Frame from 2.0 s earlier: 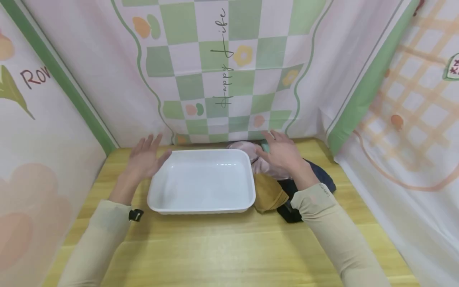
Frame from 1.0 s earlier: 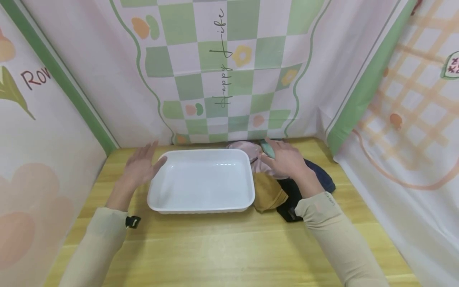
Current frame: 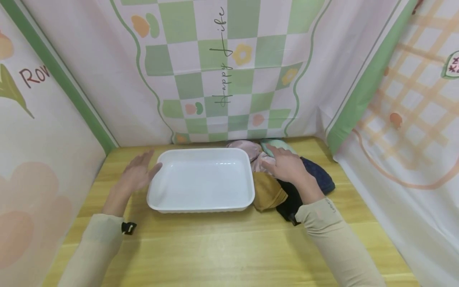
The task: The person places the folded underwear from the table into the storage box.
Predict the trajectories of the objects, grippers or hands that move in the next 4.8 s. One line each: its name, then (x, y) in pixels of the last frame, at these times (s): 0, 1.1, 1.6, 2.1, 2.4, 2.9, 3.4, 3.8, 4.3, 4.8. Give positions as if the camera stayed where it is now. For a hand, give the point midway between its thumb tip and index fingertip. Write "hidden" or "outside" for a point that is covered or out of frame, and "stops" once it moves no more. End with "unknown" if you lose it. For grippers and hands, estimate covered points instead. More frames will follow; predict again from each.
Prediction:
right hand: (275, 153) (277, 160) (277, 162) (279, 164) (280, 166) (280, 169) (279, 173) (278, 177) (279, 180) (276, 183)

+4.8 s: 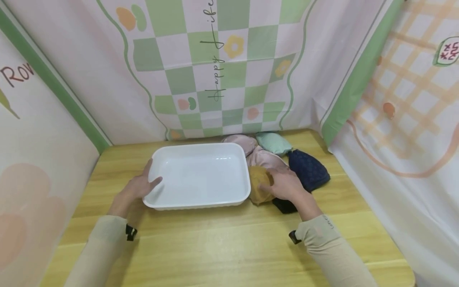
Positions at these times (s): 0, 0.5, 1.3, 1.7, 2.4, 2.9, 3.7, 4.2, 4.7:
mustard yellow folded underwear: (262, 185) (261, 184) (260, 180) (261, 176) (265, 164) (261, 160) (237, 162) (224, 171) (217, 182)
right hand: (272, 178) (271, 180) (271, 183) (274, 183) (280, 168) (278, 168) (254, 170) (244, 177) (237, 185)

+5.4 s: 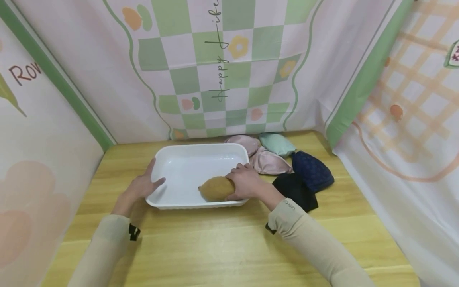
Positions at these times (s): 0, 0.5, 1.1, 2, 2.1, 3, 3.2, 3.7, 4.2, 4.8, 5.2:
right hand: (235, 189) (238, 180) (248, 170) (259, 168) (261, 168) (274, 164) (278, 164) (288, 168) (295, 173) (303, 178) (307, 182)

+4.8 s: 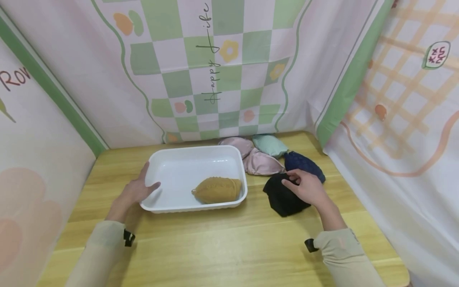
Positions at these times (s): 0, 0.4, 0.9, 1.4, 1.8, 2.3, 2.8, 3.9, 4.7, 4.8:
black folded underwear: (286, 195) (286, 195) (286, 195) (283, 192) (281, 191) (279, 188) (280, 183) (269, 167) (257, 159) (254, 158)
right hand: (295, 177) (298, 180) (300, 190) (298, 196) (298, 195) (296, 191) (296, 187) (287, 170) (275, 166) (273, 166)

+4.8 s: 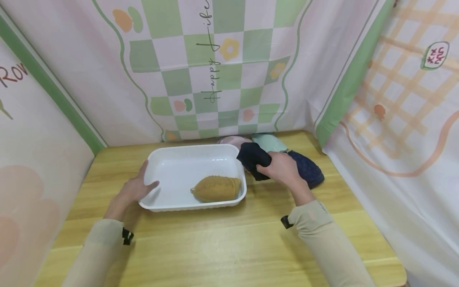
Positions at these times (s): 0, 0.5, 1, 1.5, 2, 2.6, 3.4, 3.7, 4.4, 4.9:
black folded underwear: (255, 160) (247, 157) (240, 155) (231, 155) (225, 157) (218, 161) (219, 166) stops
right hand: (272, 165) (265, 162) (257, 159) (247, 154) (240, 160) (236, 162) (233, 161) (234, 159) (238, 154) (241, 152)

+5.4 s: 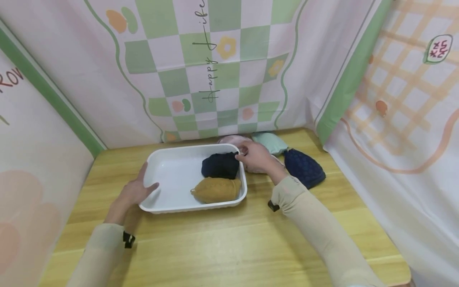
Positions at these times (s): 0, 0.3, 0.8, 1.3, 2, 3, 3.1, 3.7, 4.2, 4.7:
right hand: (246, 151) (249, 151) (257, 150) (266, 151) (271, 150) (281, 151) (282, 151) (289, 152) (294, 153) (300, 153)

